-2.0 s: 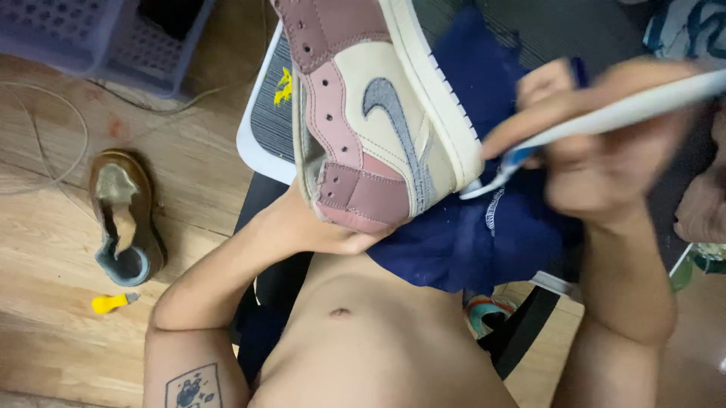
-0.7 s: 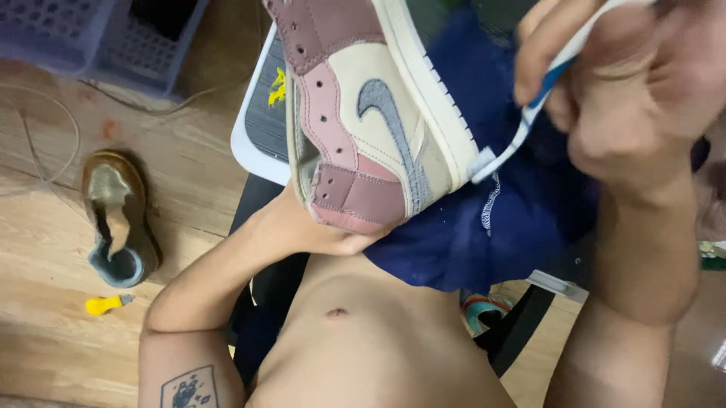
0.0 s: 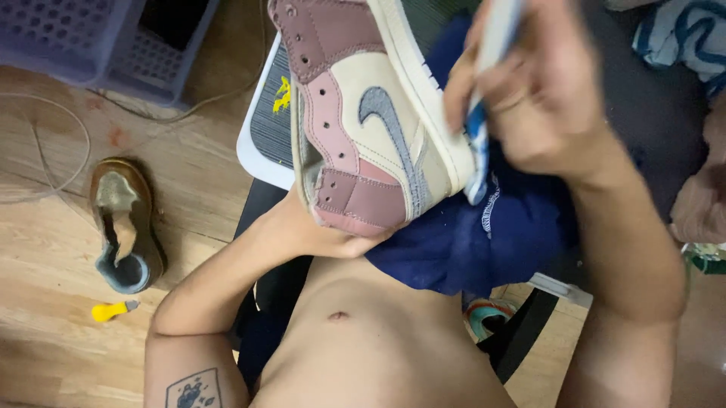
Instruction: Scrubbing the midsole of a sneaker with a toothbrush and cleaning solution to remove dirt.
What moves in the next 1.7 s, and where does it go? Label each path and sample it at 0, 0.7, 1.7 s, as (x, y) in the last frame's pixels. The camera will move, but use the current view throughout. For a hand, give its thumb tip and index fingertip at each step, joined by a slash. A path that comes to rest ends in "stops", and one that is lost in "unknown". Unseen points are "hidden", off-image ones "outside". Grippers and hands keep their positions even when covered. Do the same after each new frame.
white and blue toothbrush: (485, 70) (565, 55) (515, 44)
left hand: (386, 219)/(393, 202) (380, 199)/(384, 175) (387, 199)/(391, 157)
right hand: (557, 22)/(493, 49) (561, 80)/(551, 59) outside

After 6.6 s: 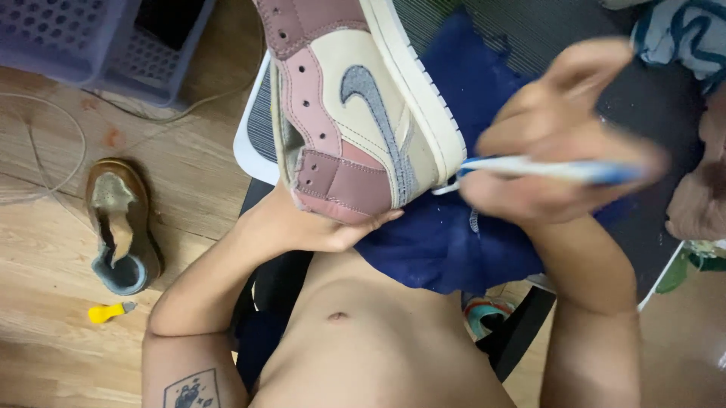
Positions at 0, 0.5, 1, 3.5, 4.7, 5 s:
white and blue toothbrush: (533, 169) (522, 171) (584, 145) (584, 122) (518, 66) (498, 73)
left hand: (391, 214)/(390, 200) (393, 213)/(379, 206) (392, 213)/(383, 207) (391, 211)/(369, 212) (391, 212)/(360, 210) (391, 211)/(370, 206)
right hand: (632, 221)/(609, 109) (510, 143)/(538, 179) (649, 82)/(670, 55) (679, 128)/(625, 70) (609, 25)/(550, 11) (575, 34)/(555, 10)

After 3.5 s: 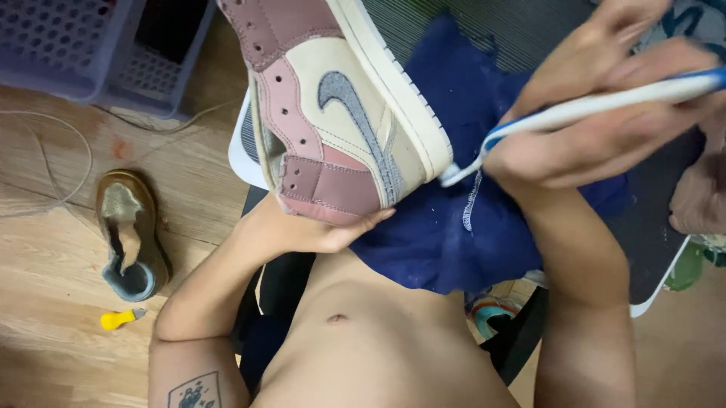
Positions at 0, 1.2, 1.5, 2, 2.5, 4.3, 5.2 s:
pink and cream sneaker: (329, 93) (333, 92) (332, 94) (331, 95) (331, 91) (334, 157) (342, 148)
white and blue toothbrush: (573, 111) (494, 59) (479, 67) (455, 61) hidden hidden (411, 78)
left hand: (385, 210)/(365, 211) (385, 210)/(355, 210) (385, 210)/(364, 206) (383, 210)/(347, 214) (381, 212)/(352, 214) (329, 312)/(298, 286) (309, 277)/(305, 271)
right hand: (668, 111)/(612, 56) (575, 13)/(524, 2) (549, 23)/(533, 0) (514, 1)/outside unknown

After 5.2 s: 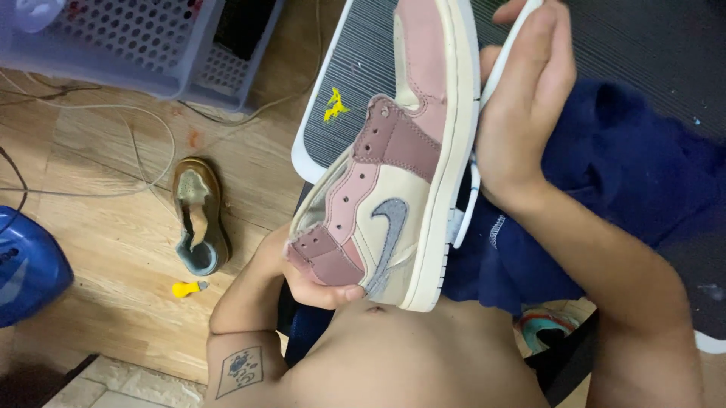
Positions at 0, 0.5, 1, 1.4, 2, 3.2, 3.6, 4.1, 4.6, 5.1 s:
pink and cream sneaker: (399, 164) (403, 161) (403, 161) (396, 162) (398, 158) (407, 162) (408, 161) (408, 158) (411, 160) (415, 153)
white and blue toothbrush: (485, 102) (505, 78) (488, 104) (483, 116) (493, 87) (480, 128) (485, 126) (496, 94) (479, 142) (504, 105)
left hand: (357, 294)/(353, 284) (355, 286)/(339, 274) (357, 283)/(343, 271) (357, 282)/(339, 270) (360, 282)/(337, 268) (362, 279)/(349, 263) (361, 279)/(351, 259) (365, 277)/(353, 257) (365, 276)/(363, 252) (367, 276)/(366, 246)
right hand: outside/(514, 18) outside/(546, 12) (568, 2)/(519, 23) (567, 10)/(513, 25) outside/(543, 6) (526, 40)/(493, 51) (522, 33)/(503, 57) outside/(531, 22) (525, 43)/(506, 44) (564, 6)/(543, 16)

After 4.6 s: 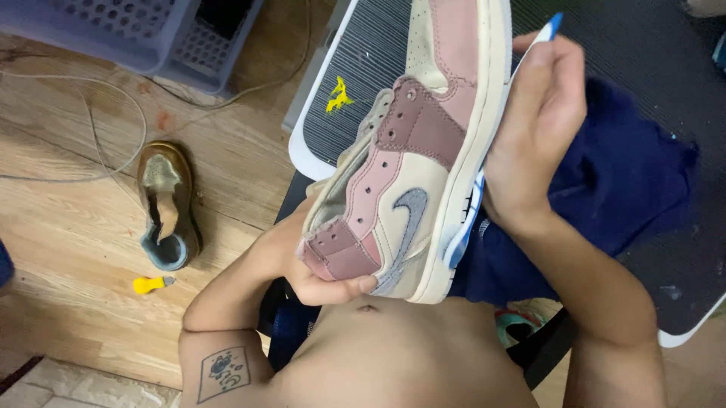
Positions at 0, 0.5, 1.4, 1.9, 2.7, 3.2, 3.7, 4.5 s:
pink and cream sneaker: (422, 156) (425, 149) (422, 149) (427, 148) (419, 147) (417, 135) stops
white and blue toothbrush: (493, 142) (519, 106) (507, 110) (507, 149) (502, 165) (537, 98) (529, 73) (527, 111)
right hand: (554, 43)/(528, 44) (593, 9)/(566, 19) (589, 15)/(559, 20) (573, 60)/(546, 60) (572, 58)/(542, 63) outside outside (625, 14)/outside

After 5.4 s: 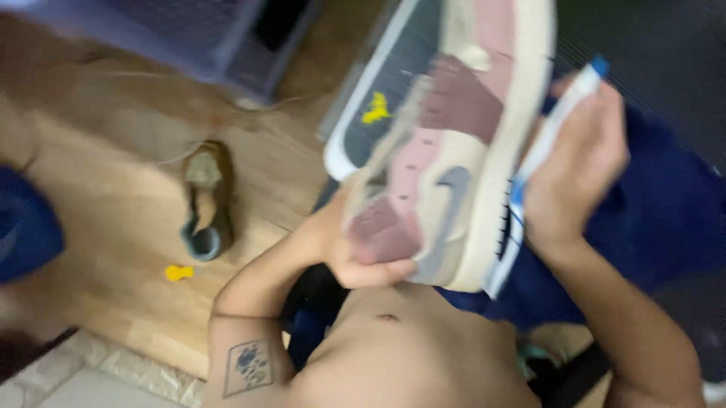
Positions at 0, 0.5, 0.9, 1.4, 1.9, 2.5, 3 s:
pink and cream sneaker: (456, 138) (472, 141) (460, 131) (450, 148) (439, 141) (431, 147) (428, 145)
white and blue toothbrush: (530, 168) (545, 137) (537, 132) (545, 114) (545, 111) (539, 179) (535, 150)
left hand: (410, 261)/(412, 201) (421, 265)/(409, 228) (416, 263)/(403, 223) (412, 270)/(382, 254) (403, 267)/(377, 255) (396, 273)/(367, 253) (397, 275)/(373, 253)
right hand: (599, 87)/(564, 87) (614, 67)/(577, 73) (616, 48)/(577, 57) (640, 26)/(596, 52) (628, 34)/(619, 49) (615, 105)/(574, 115) (609, 80)/(593, 111)

